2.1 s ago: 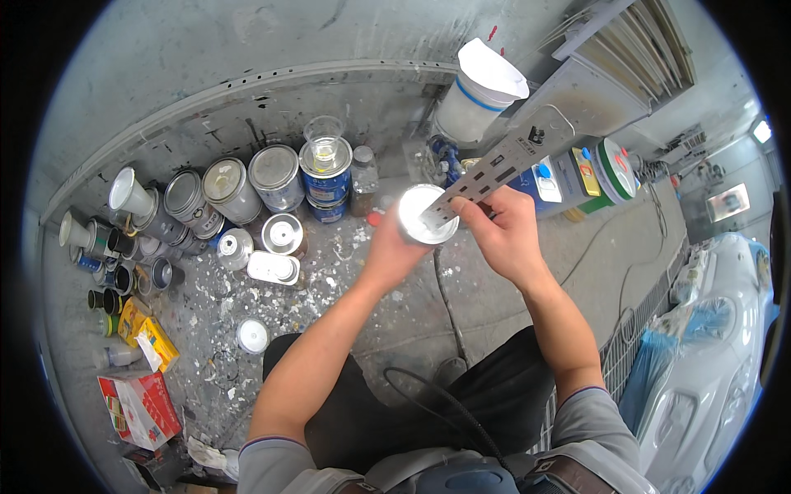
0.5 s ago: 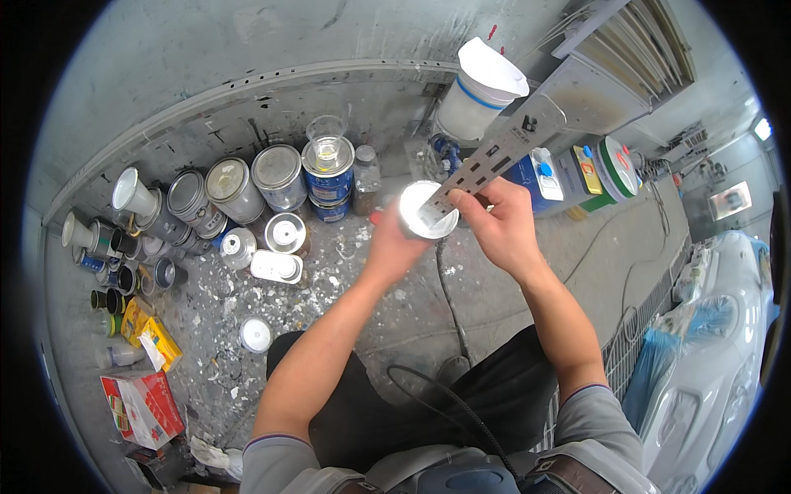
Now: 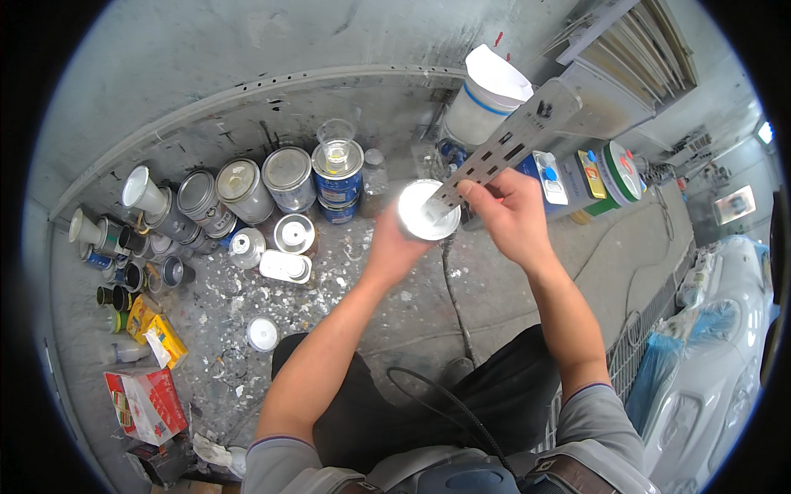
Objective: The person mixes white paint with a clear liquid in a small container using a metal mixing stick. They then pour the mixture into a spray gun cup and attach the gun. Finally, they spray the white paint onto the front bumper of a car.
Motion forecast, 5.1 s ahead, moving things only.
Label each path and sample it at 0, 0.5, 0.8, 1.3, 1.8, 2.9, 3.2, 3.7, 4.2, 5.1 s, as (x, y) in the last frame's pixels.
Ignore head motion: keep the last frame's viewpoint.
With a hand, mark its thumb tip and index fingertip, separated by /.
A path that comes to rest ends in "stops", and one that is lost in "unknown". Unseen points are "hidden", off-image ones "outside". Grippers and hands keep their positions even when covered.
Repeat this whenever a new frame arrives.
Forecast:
small container of white paint: (428, 211) (355, 215) (301, 216) (286, 215) (334, 199) (343, 196) (317, 202) (323, 208) (417, 229) (446, 226)
slotted metal mixing stick: (497, 152) (427, 116) (341, 107) (318, 103) (382, 96) (395, 96) (365, 95) (373, 105) (496, 163) (516, 174)
clear plastic cup: (336, 141) (336, 141) (336, 141) (346, 143) (383, 154) (405, 136) (361, 152) (336, 140) stops
left hand: (444, 237)/(424, 192) (368, 237)/(341, 201) (327, 237)/(295, 205) (312, 231)/(281, 205) (354, 219)/(323, 189) (366, 213)/(334, 183) (341, 221)/(308, 191) (346, 229)/(315, 198) (427, 252)/(406, 209) (458, 248)/(438, 204)
right hand: (465, 188)/(461, 180) (399, 153)/(404, 160) (370, 160)/(384, 142) (344, 163)/(357, 132) (394, 185)/(401, 134) (407, 172)/(424, 122) (356, 166)/(374, 138) (363, 162)/(379, 133) (478, 164)/(471, 148) (489, 200)/(488, 190)

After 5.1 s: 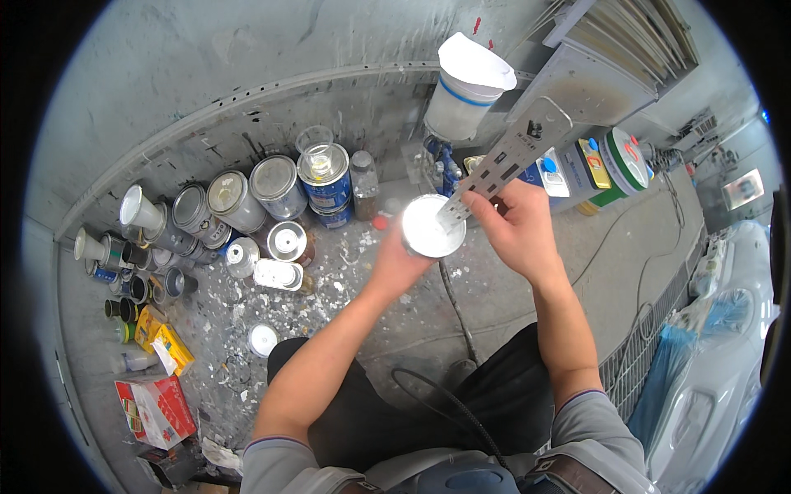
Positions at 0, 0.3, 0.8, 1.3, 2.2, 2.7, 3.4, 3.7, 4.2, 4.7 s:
slotted metal mixing stick: (497, 169) (501, 160) (488, 167) (493, 164) (494, 152) (499, 149) (485, 158) (499, 146) stops
right hand: (468, 199)/(467, 189) (469, 192)/(466, 182) (459, 199)/(457, 189) (461, 196)/(460, 187) (465, 182)/(465, 174) (472, 176)/(472, 172) (459, 190)/(458, 184) (472, 171)/(472, 166) (468, 174)/(466, 168) (472, 169)/(472, 167)

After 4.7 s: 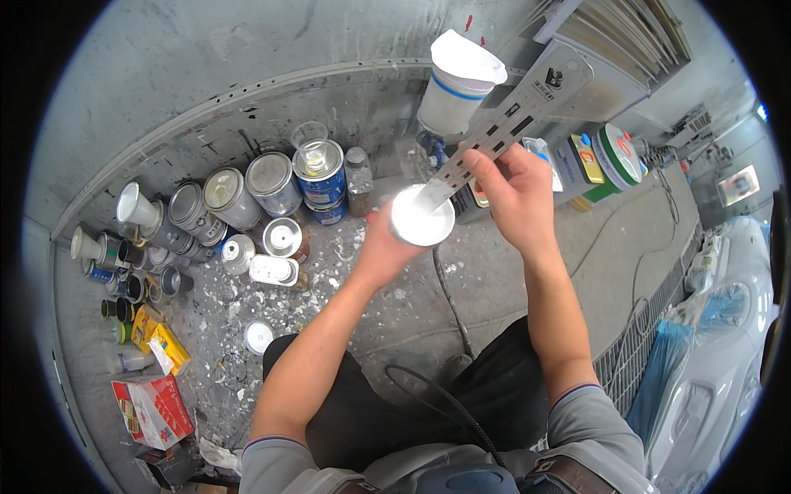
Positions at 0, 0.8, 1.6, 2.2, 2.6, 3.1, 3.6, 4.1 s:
small container of white paint: (421, 216) (423, 214) (406, 201) (419, 211) (414, 224) (406, 237) (439, 226) (501, 225)
slotted metal mixing stick: (494, 136) (491, 166) (537, 153) (507, 157) (490, 139) (471, 149) (510, 145) (573, 164)
blue rectangular can: (544, 161) (544, 161) (544, 161) (544, 161) (544, 161) (541, 172) (585, 204) (630, 240)
left hand: (438, 240)/(415, 194) (439, 239)/(416, 191) (421, 226)/(396, 182) (431, 236)/(407, 189) (428, 255)/(408, 202) (422, 267)/(398, 214) (456, 257)/(430, 204) (510, 251)/(494, 204)
right hand: (465, 160)/(465, 159) (460, 194)/(452, 183) (541, 148)/(532, 140) (498, 168)/(492, 160) (505, 166)/(503, 156) (520, 176)/(544, 151) (565, 218)/(567, 179) (599, 286)/(580, 233)

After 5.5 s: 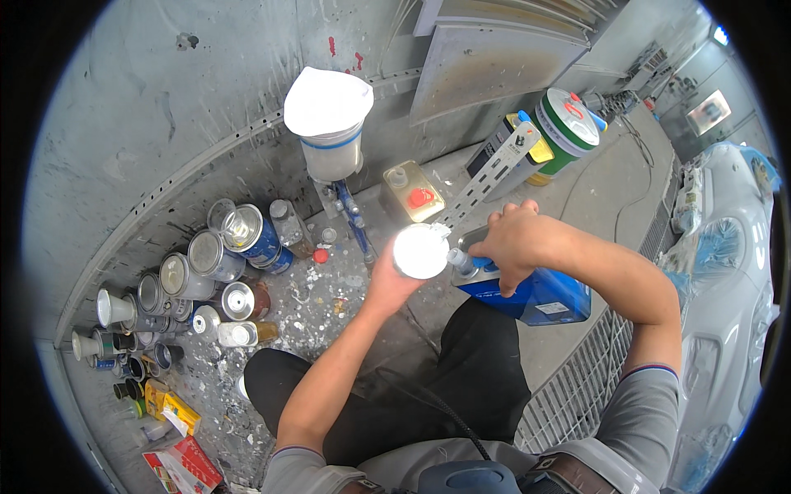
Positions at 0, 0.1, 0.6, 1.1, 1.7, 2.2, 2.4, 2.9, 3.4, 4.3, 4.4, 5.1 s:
small container of white paint: (420, 252) (420, 252) (422, 252) (423, 253) (426, 253) (433, 245) (429, 240) (385, 268) (360, 276) (311, 269) stops
slotted metal mixing stick: (486, 180) (486, 180) (487, 181) (488, 182) (494, 182) (501, 168) (502, 157) (453, 168) (431, 177) (326, 227) (319, 222) (307, 210)
blue rectangular can: (528, 284) (528, 284) (530, 288) (532, 290) (535, 292) (536, 281) (532, 250) (475, 186) (438, 197) stops
left hand: (433, 271)/(416, 232) (433, 271)/(415, 232) (435, 272)/(416, 234) (435, 272)/(417, 233) (439, 273)/(422, 233) (445, 269)/(423, 223) (442, 266)/(416, 217) (402, 293)/(372, 245) (375, 303)/(345, 254) (331, 286)/(301, 246) stops
right hand: (511, 294)/(483, 255) (511, 294)/(483, 255) (511, 296)/(484, 255) (511, 298)/(483, 257) (512, 298)/(483, 256) (532, 283)/(499, 235) (528, 243)/(516, 195) (465, 175)/(484, 143) (468, 148)/(478, 131) (310, 268)/(309, 258) (301, 264)/(303, 255) (298, 251)/(307, 243)

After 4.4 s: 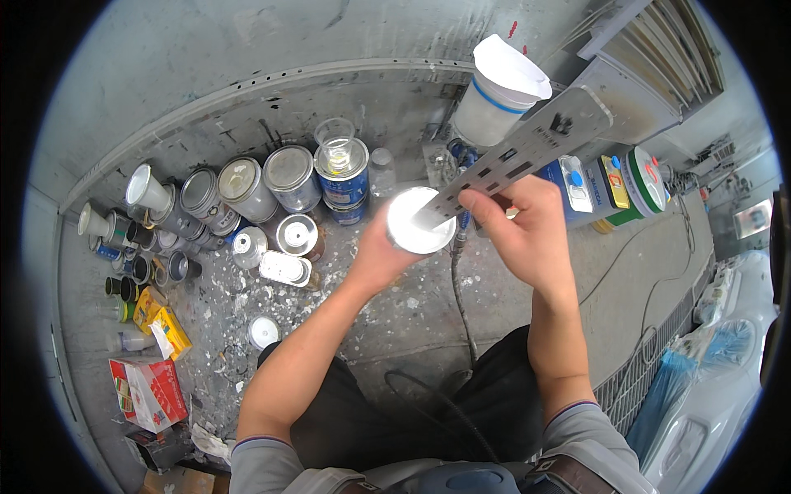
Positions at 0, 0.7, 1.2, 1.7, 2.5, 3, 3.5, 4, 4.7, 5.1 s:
slotted metal mixing stick: (507, 162) (487, 149) (492, 143) (506, 140) (509, 139) (487, 147) (492, 144) (517, 138) (518, 137) (493, 147)
right hand: (467, 196)/(467, 189) (460, 184)/(465, 182) (467, 181)/(475, 180) (482, 166)/(483, 162) (486, 166)/(487, 165) (463, 182)/(469, 182) (472, 176)/(475, 175) (491, 162)/(488, 160) (488, 165)/(485, 161) (470, 182)/(479, 187)

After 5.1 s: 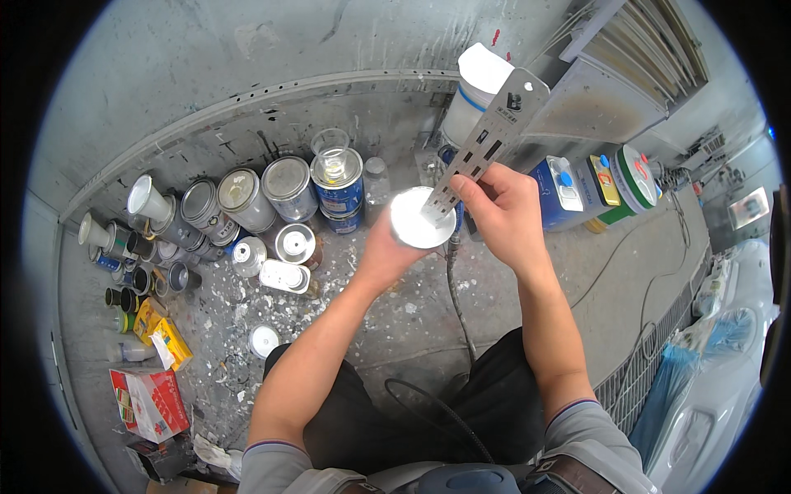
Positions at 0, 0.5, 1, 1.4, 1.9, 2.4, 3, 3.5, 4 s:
small container of white paint: (423, 219) (425, 220) (423, 221) (420, 217) (418, 217) (417, 216) (418, 220) (425, 150) (439, 45)
slotted metal mixing stick: (480, 149) (492, 139) (512, 141) (485, 146) (541, 156) (585, 163) (596, 162) (632, 113) (663, 82)
right hand: (459, 183)/(468, 188) (468, 168)/(470, 167) (486, 161)/(483, 163) (461, 177)/(464, 178) (560, 147)/(555, 162) (610, 166)/(595, 150) (612, 164)/(599, 149) (625, 117)/(611, 102) (658, 78)/(644, 60)

